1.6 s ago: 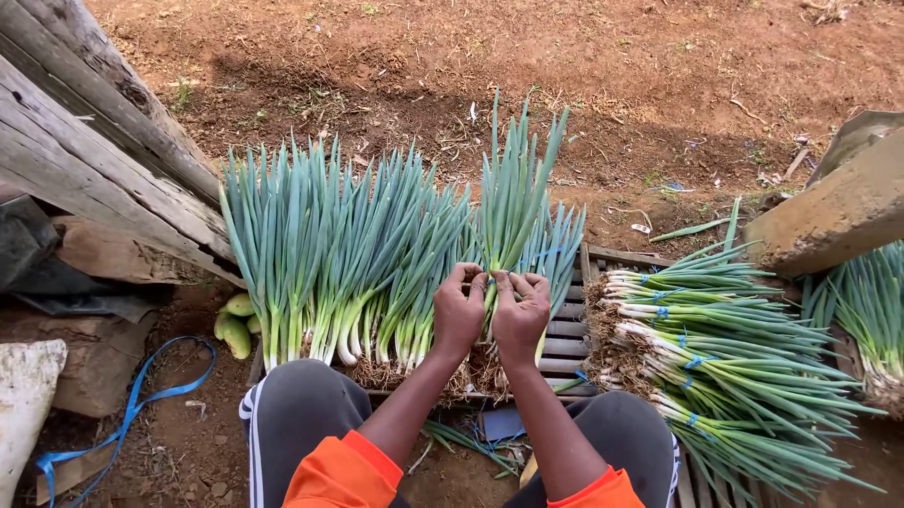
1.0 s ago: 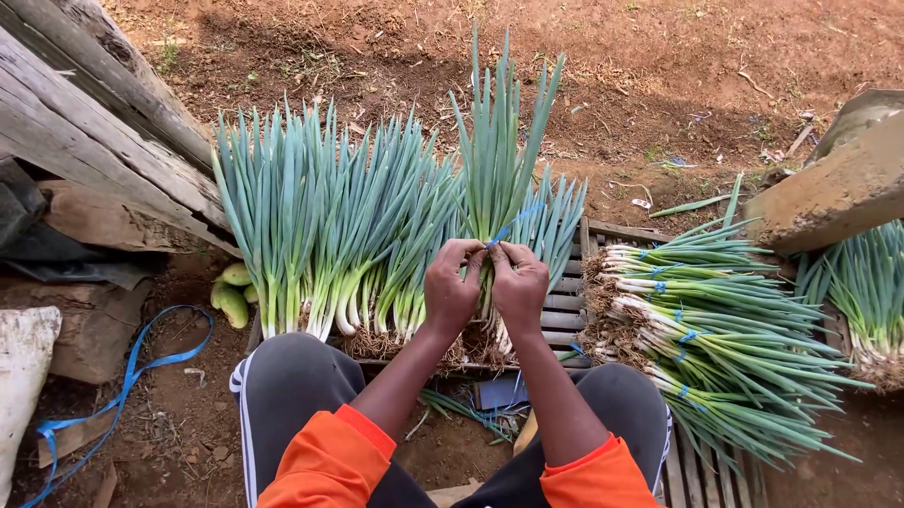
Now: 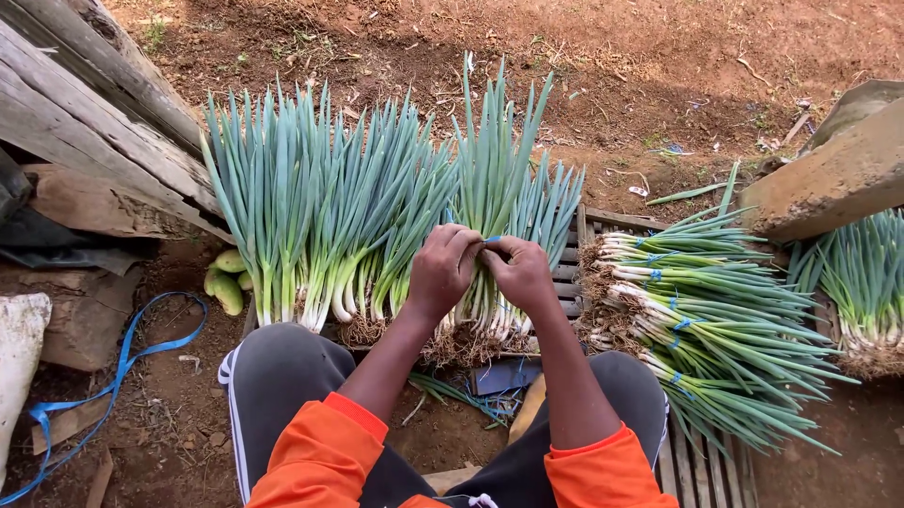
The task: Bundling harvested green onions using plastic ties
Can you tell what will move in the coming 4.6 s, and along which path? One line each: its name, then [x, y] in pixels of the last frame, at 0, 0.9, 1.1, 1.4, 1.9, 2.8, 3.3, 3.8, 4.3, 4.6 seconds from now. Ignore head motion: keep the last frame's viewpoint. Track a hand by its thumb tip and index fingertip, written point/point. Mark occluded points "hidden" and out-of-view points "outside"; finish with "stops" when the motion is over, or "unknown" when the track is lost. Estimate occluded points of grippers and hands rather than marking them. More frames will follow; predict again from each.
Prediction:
bunch of green onions: [489, 205] [496, 216] [486, 211] [478, 209] [462, 225] [480, 210] [477, 213] [470, 229] stops
blue plastic tie: [493, 240] [493, 252] [491, 250] [488, 250] [478, 247] [484, 248] [478, 249] [468, 254] stops
left hand: [480, 242]/[480, 243] [484, 253]/[486, 251] [482, 250]/[483, 250] [477, 251]/[476, 252] [475, 243]/[479, 251] [473, 239]/[471, 246] [461, 238]/[466, 250] [452, 245]/[452, 254] stops
right hand: [485, 254]/[475, 245] [493, 237]/[491, 237] [497, 243]/[503, 223] [492, 243]/[507, 230] [480, 254]/[477, 249] [502, 242]/[503, 251] [498, 246]/[495, 244] [488, 250]/[482, 253] [494, 246]/[488, 248] [491, 237]/[483, 244]

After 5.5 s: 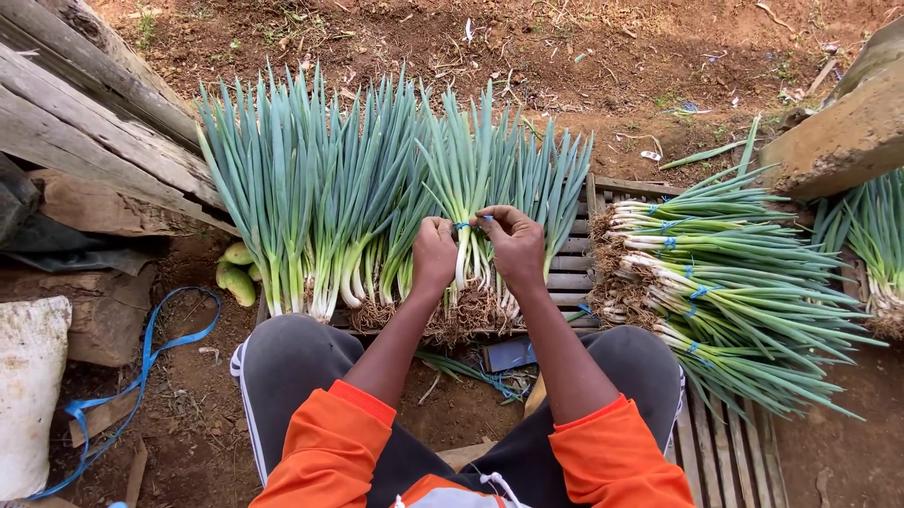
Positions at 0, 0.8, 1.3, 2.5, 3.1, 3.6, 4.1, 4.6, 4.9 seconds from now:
bunch of green onions: [462, 200] [478, 184] [510, 196] [478, 186] [479, 191] [475, 195] [479, 182] stops
blue plastic tie: [462, 224] [478, 240] [476, 234] [481, 224] [481, 220] [479, 236] [479, 239] stops
left hand: [445, 226]/[451, 233] [470, 235]/[462, 223] [459, 227]/[456, 229] [450, 221]/[451, 224] [450, 221]/[455, 224] [462, 229]/[464, 235] [461, 238]/[457, 238] [475, 242]/[473, 239] [470, 238]/[469, 241]
right hand: [477, 217]/[476, 212] [485, 222]/[484, 219] [490, 221]/[489, 217] [509, 205]/[508, 202] [496, 217]/[494, 214] [488, 214]/[486, 213] [489, 216]/[486, 216] [479, 225]/[477, 224] [487, 220]/[485, 221]

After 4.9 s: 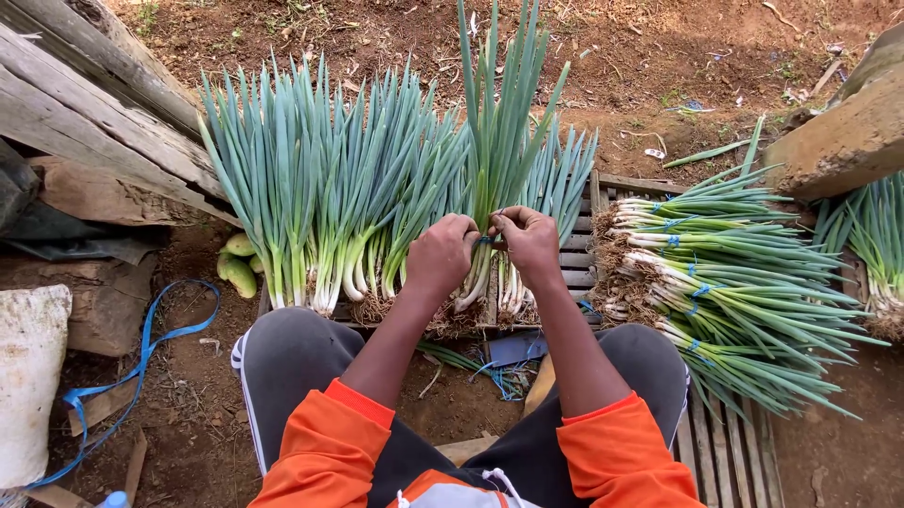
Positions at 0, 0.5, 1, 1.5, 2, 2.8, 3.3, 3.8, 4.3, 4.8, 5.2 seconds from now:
blue plastic tie: [487, 238] [482, 235] [477, 230] [475, 234] [474, 237] [465, 230] [493, 229] [483, 238] [493, 231] [485, 228] [490, 221]
left hand: [476, 233]/[474, 236] [472, 229]/[471, 233] [465, 224]/[463, 228] [470, 224]/[468, 231] [470, 221]/[462, 230] [483, 230]/[471, 229] [491, 234]/[490, 225] [475, 220]/[473, 221] [489, 235]/[488, 222] [484, 235]/[481, 231] [484, 228]/[480, 228]
right hand: [493, 215]/[491, 216] [492, 212]/[490, 209] [490, 231]/[484, 225] [487, 220]/[484, 220] [486, 227]/[489, 223] [482, 242]/[476, 237] [492, 226]/[491, 226] [487, 223]/[488, 222] stops

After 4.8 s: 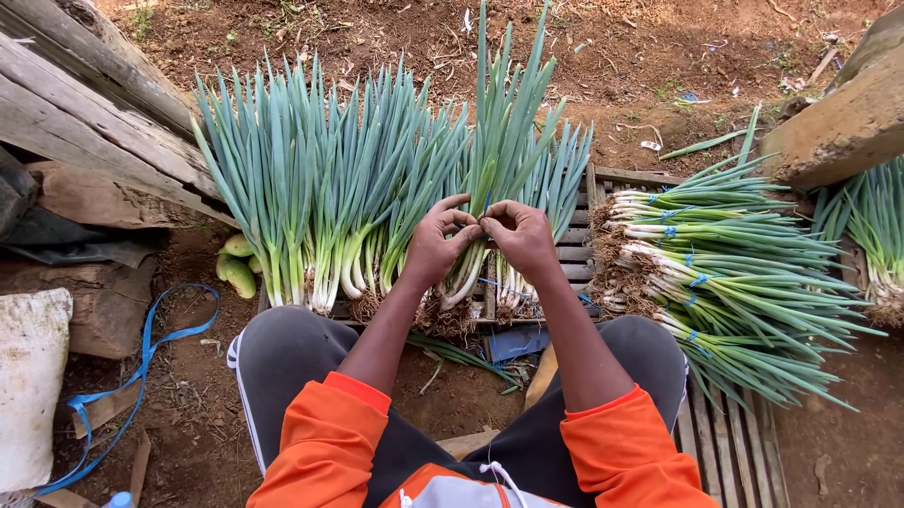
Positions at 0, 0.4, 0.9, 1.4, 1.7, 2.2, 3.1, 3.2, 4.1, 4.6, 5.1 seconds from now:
bunch of green onions: [489, 176] [485, 170] [485, 171] [481, 171] [474, 172] [478, 173] [471, 172] [471, 172] [468, 175] [470, 176] [476, 174]
blue plastic tie: [480, 220] [485, 213] [485, 212] [480, 207] [474, 203] [463, 197] [485, 203] [485, 203] [477, 223] [473, 235] [472, 231]
right hand: [483, 218]/[484, 216] [482, 213]/[483, 212] [487, 213]/[490, 207] [485, 223]/[496, 211] [481, 224]/[472, 218] [477, 225]/[462, 212] [487, 225]/[477, 218] [487, 225]/[477, 218] [477, 227]/[484, 224] [487, 227]/[485, 230] [482, 225]/[485, 231]

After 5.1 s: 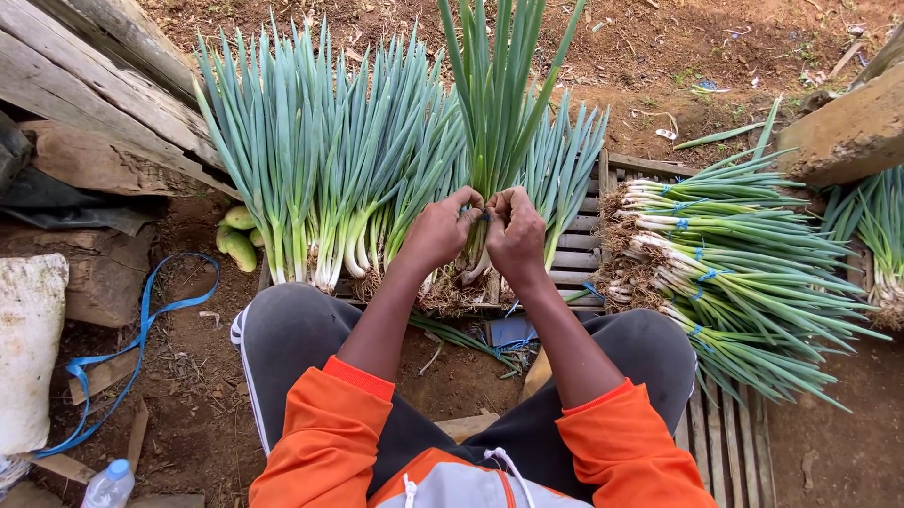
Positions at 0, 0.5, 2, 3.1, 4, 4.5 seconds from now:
left hand: [475, 214]/[483, 212] [481, 210]/[485, 210] [475, 204]/[474, 207] [466, 200]/[466, 200] [455, 189]/[462, 189] [441, 175]/[431, 163]
right hand: [495, 209]/[497, 215] [497, 208]/[498, 208] [498, 218]/[502, 218] [487, 238]/[490, 239] [491, 226]/[489, 215] [502, 214]/[499, 188]

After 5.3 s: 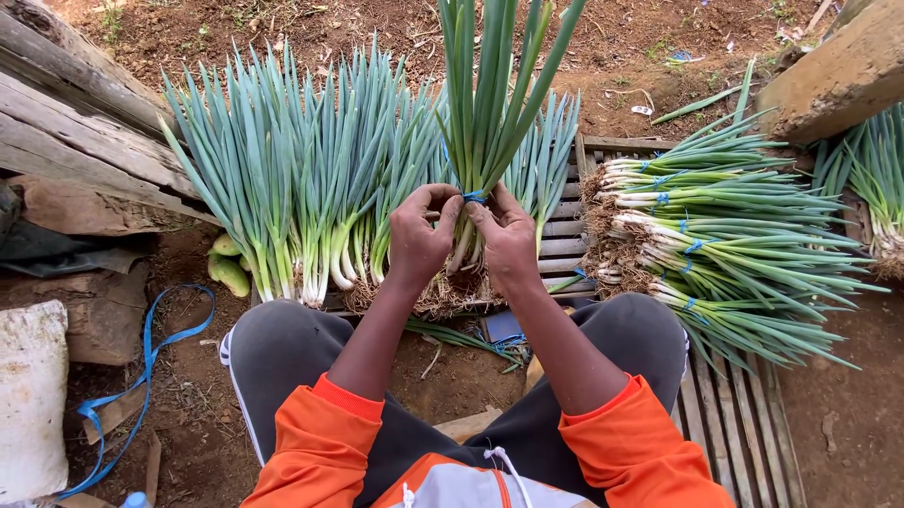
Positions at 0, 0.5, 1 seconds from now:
bunch of green onions: [477, 152] [493, 150] [507, 150]
blue plastic tie: [473, 198] [482, 197] [495, 191]
left hand: [459, 196]/[457, 196] [466, 197]/[469, 194] [474, 202]/[481, 200]
right hand: [465, 203]/[482, 170] [470, 202]/[492, 168] [480, 192]/[486, 181]

